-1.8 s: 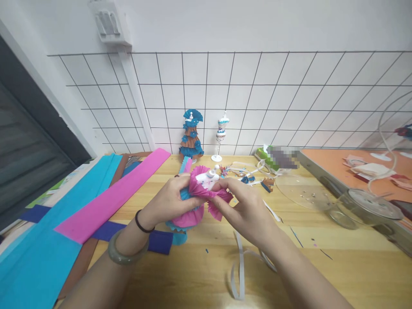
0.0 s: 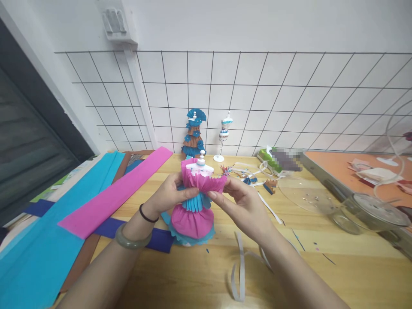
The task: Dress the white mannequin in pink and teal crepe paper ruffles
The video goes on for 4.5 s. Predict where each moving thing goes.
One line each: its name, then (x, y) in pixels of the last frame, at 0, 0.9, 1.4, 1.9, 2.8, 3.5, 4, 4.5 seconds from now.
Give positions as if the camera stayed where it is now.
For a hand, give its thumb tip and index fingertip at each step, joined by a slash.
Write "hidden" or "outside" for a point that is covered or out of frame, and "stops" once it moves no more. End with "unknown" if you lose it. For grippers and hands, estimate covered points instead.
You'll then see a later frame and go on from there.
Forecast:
pleated pink crepe paper ruffle: (202, 180) (207, 178) (207, 177) (209, 177) (213, 179) (211, 178) stops
left hand: (200, 190)/(203, 177) (204, 189)/(204, 164) (206, 189)/(206, 164) (203, 186)/(204, 164) (210, 188)/(208, 168) (204, 185)/(204, 170) (209, 195)/(206, 165) (205, 191)/(203, 165)
right hand: (209, 193)/(206, 186) (213, 189)/(211, 185) (211, 190)/(210, 184) (215, 188)/(216, 187) (212, 189)/(216, 184) (213, 190)/(218, 181) (214, 189)/(218, 184) (217, 189)/(221, 181)

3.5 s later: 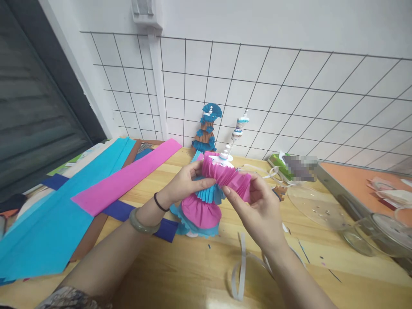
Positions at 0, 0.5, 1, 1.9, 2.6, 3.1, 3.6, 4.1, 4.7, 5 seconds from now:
pleated pink crepe paper ruffle: (224, 175) (224, 175) (223, 176) (218, 175) (218, 177) (219, 178) (218, 179) (216, 180) (220, 177) (222, 175)
left hand: (216, 181)/(217, 167) (221, 192)/(220, 161) (218, 187)/(216, 161) (215, 186)/(216, 160) (218, 192)/(220, 165) (218, 192)/(221, 167) (218, 196)/(221, 167) (214, 200)/(218, 164) (215, 193)/(214, 161) (218, 191)/(210, 164)

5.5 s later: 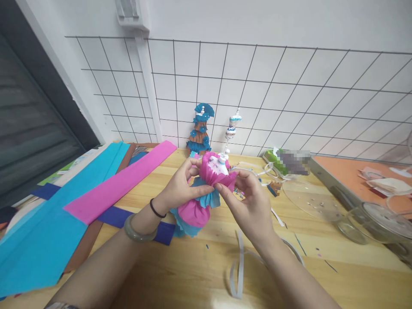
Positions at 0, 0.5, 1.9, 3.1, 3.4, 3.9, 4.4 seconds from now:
pleated pink crepe paper ruffle: (217, 174) (211, 173) (208, 173) (206, 170) (204, 169) (206, 170) (208, 172)
left hand: (213, 189)/(206, 168) (211, 186)/(206, 164) (205, 184)/(208, 169) (200, 182)/(203, 177) (199, 180)/(203, 176) (199, 181)/(204, 176) (202, 183)/(207, 175)
right hand: (219, 185)/(226, 176) (218, 188)/(223, 177) (213, 191)/(214, 188) (218, 189)/(219, 195) (219, 191)/(221, 198) (225, 185)/(225, 191) (218, 187)/(222, 188)

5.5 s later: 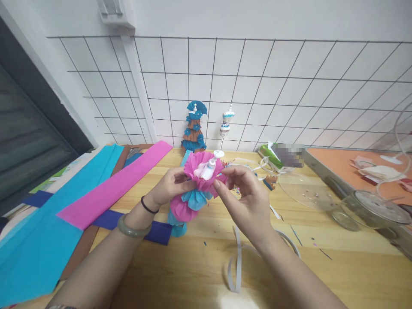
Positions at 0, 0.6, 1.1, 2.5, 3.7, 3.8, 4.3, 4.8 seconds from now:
white mannequin in pink and teal crepe paper dress: (194, 195) (193, 193) (194, 194) (193, 193) (194, 192) (194, 192) (194, 192) (202, 191)
pleated pink crepe paper ruffle: (203, 173) (202, 170) (203, 172) (202, 170) (203, 170) (203, 170) (206, 168) (214, 166)
left hand: (198, 184)/(202, 176) (195, 181)/(201, 175) (197, 183)/(200, 178) (195, 180)/(199, 175) (196, 180)/(201, 174) (196, 180)/(202, 174) (199, 179)/(204, 173) (209, 179)/(214, 170)
right hand: (217, 183)/(221, 175) (217, 181)/(225, 165) (220, 183)/(222, 165) (216, 187)/(220, 181) (212, 186)/(210, 191) (211, 187)/(208, 191) (208, 189)/(205, 191) (215, 181)/(214, 186)

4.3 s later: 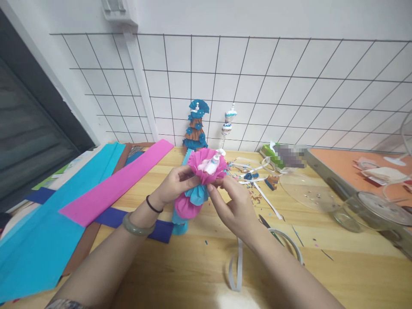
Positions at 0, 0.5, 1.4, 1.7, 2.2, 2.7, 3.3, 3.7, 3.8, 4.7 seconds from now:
white mannequin in pink and teal crepe paper dress: (196, 191) (204, 190) (210, 184) (210, 186) (209, 186) (208, 187) (210, 187) (211, 188) (211, 189) (208, 187)
pleated pink crepe paper ruffle: (208, 167) (217, 165) (218, 160) (218, 160) (216, 161) (215, 162) (218, 163) stops
left hand: (201, 178)/(206, 172) (211, 178)/(216, 169) (213, 181)/(214, 176) (210, 173)/(210, 171) (210, 173)/(212, 163) (208, 174)/(214, 169) (206, 175)/(214, 180) (211, 176)/(219, 176) (210, 176)/(219, 176) (210, 176)/(215, 170)
right hand: (210, 188)/(208, 190) (217, 180)/(216, 186) (216, 177)/(213, 182) (219, 175)/(212, 174) (218, 176)/(210, 174) (217, 177)/(217, 191) (216, 178)/(216, 189) (216, 178)/(212, 185) (216, 178)/(211, 185) (215, 179)/(207, 174)

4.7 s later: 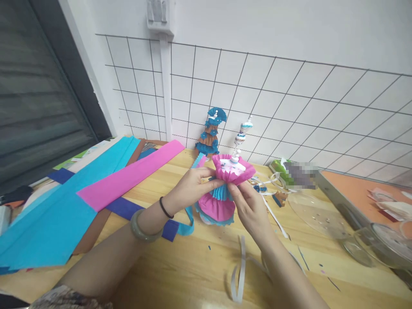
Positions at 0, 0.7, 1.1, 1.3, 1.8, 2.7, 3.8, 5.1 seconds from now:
right hand: (230, 185)/(221, 180) (229, 185)/(221, 176) (234, 186)/(228, 193) (234, 186)/(233, 198) (233, 187)/(232, 198) (233, 187)/(234, 200) (234, 186)/(234, 199) (231, 188)/(228, 197)

